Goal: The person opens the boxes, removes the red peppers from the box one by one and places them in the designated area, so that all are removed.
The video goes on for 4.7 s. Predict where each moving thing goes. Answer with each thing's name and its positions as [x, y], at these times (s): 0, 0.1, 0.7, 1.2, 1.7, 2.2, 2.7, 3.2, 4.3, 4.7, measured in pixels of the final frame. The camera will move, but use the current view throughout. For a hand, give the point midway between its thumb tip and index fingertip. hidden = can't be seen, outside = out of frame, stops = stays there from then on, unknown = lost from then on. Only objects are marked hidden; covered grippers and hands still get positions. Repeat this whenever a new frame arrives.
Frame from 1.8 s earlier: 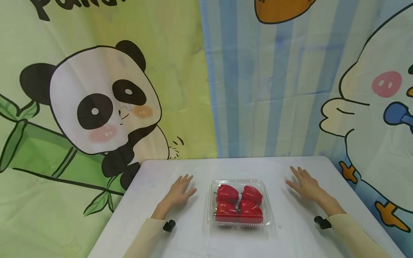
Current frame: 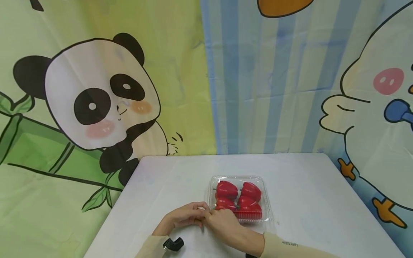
left hand: [205, 216] [205, 216] [206, 217] [206, 218] [206, 218] [206, 219] [208, 219] [209, 218] [208, 209] [209, 202]
right hand: [204, 219] [204, 218] [203, 213] [205, 217] [207, 222] [208, 223] [205, 220] [207, 220] [227, 223] [243, 220]

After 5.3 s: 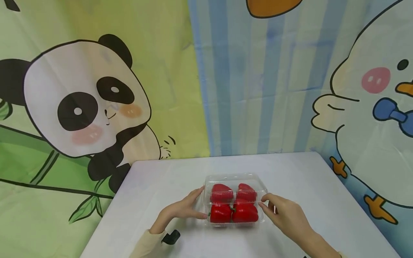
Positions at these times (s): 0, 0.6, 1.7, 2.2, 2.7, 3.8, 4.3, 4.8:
clear plastic clamshell box: [235, 199] [234, 196] [234, 190] [234, 193] stops
right hand: [260, 208] [265, 180] [255, 156] [253, 167] [253, 170] [250, 170] [238, 174] [227, 182]

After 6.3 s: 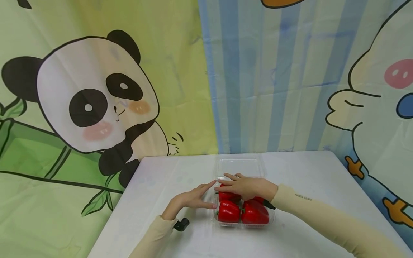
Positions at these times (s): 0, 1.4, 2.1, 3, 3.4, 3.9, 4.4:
red bell pepper: [229, 193] [230, 192] [231, 186] [237, 183] [243, 179] [252, 174] [262, 171]
right hand: [227, 198] [228, 195] [230, 187] [235, 184] [242, 180] [251, 176] [261, 173]

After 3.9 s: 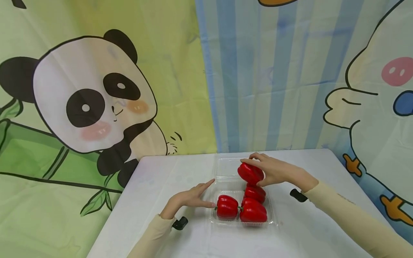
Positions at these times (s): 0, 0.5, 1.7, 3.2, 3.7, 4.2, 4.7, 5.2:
red bell pepper: [250, 173] [260, 170] [274, 166] stops
right hand: [249, 174] [258, 172] [272, 167] [274, 169] [274, 168] [274, 168] [272, 167] [270, 165]

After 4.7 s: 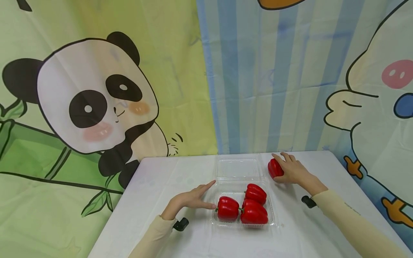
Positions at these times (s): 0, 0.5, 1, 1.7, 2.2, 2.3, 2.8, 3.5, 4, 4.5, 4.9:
right hand: [273, 168] [271, 166] [265, 166] [254, 171] [246, 179] [244, 181] [234, 194] [225, 206] [224, 213] stops

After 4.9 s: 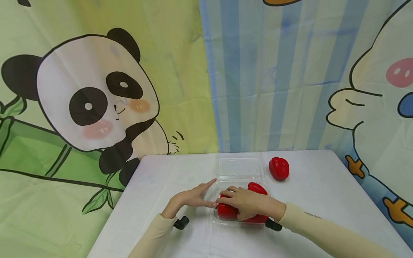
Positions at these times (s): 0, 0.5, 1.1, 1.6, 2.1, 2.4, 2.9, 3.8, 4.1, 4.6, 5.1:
red bell pepper: [228, 207] [228, 206] [228, 202] [229, 198] [232, 194] [234, 191] [239, 187] [248, 184] [250, 183] [255, 181] [265, 180]
right hand: [225, 213] [226, 213] [226, 207] [227, 203] [230, 199] [232, 196] [238, 192] [247, 190] [249, 190] [255, 188] [264, 184]

